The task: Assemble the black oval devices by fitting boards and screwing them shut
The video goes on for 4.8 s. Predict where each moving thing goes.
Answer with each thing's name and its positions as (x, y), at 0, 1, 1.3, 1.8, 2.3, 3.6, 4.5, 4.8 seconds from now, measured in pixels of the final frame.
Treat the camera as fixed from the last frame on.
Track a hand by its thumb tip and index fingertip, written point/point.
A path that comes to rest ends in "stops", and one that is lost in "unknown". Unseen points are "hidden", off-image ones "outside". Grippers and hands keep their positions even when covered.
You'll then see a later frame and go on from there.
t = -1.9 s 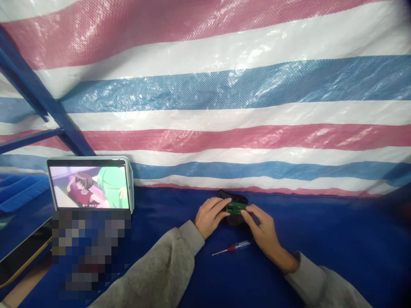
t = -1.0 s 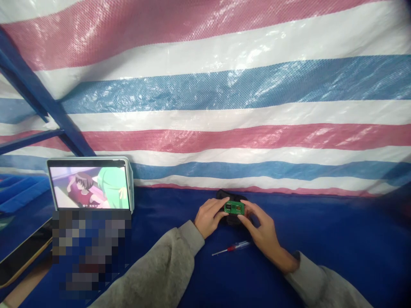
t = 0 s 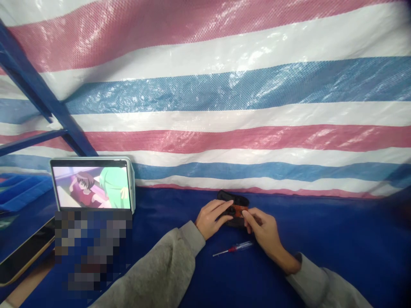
small green and brown circuit board: (238, 211) (236, 217) (236, 218) (236, 218) (236, 218) (235, 219) (235, 220) hidden
black oval cover shell: (234, 198) (234, 198) (234, 198) (234, 198) (234, 198) (233, 202) (236, 206) (235, 213)
left hand: (231, 217)/(233, 203) (230, 220)/(232, 212) (230, 219)/(232, 212) (231, 219)/(234, 211) (232, 219)/(232, 212) (229, 219)/(229, 214) (230, 215)/(230, 196) (237, 228)/(232, 196)
right hand: (244, 213)/(247, 225) (250, 211)/(246, 216) (250, 211)/(245, 217) (249, 211)/(245, 217) (249, 211)/(245, 218) (245, 210)/(241, 204) (248, 201)/(245, 202) (242, 220)/(235, 199)

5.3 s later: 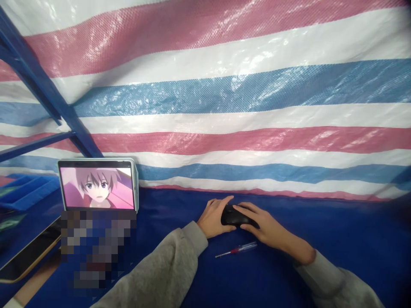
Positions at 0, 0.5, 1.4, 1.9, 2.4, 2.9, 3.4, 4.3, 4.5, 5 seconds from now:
small screwdriver with clear and red handle: (236, 250) (236, 250) (236, 250) (236, 250) (236, 250) (236, 250) (236, 250) (240, 201) stops
left hand: (234, 231)/(233, 197) (233, 229)/(234, 198) (234, 229)/(235, 201) (235, 229)/(235, 202) (236, 225)/(232, 199) (235, 219)/(236, 206) (233, 214)/(235, 204) (232, 212)/(232, 212) (231, 211)/(231, 211) (228, 208)/(230, 209)
right hand: (244, 225)/(234, 207) (244, 225)/(234, 208) (242, 225)/(233, 208) (242, 224)/(233, 209) (246, 222)/(237, 204) (246, 209)/(242, 204) (258, 247)/(250, 241) (251, 193)/(252, 193) stops

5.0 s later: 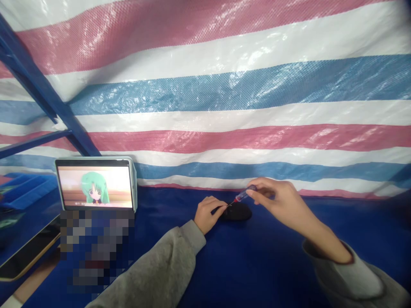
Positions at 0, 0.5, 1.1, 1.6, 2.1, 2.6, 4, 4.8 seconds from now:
small screwdriver with clear and red handle: (238, 199) (235, 199) (236, 198) (237, 200) (237, 199) (245, 198) (252, 198) (251, 199)
left hand: (226, 206)/(228, 208) (229, 210)/(229, 205) (226, 207)/(228, 207) (229, 210)/(229, 210) (225, 207)/(226, 209) (235, 218)/(233, 202) (236, 223)/(234, 203) (236, 223)/(235, 203)

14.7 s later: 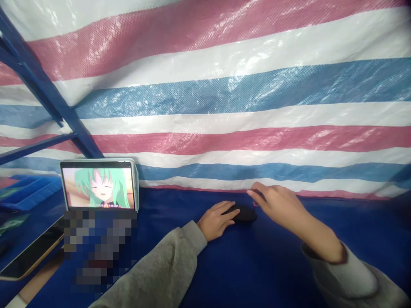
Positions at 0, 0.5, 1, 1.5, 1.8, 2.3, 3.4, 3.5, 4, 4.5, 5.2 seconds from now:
small screwdriver with clear and red handle: (256, 203) (256, 203) (256, 203) (256, 203) (256, 203) (256, 203) (257, 203) (257, 202) (265, 204) (263, 203) (249, 219)
right hand: (252, 191)/(255, 195) (253, 192)/(252, 191) (252, 191)/(250, 190) (252, 192)/(250, 188) (249, 192)/(251, 191) (255, 193)/(250, 191) (257, 190)/(257, 194) (258, 191)/(255, 193) (261, 191)/(262, 192) (261, 192)/(257, 189) (259, 214)/(252, 215)

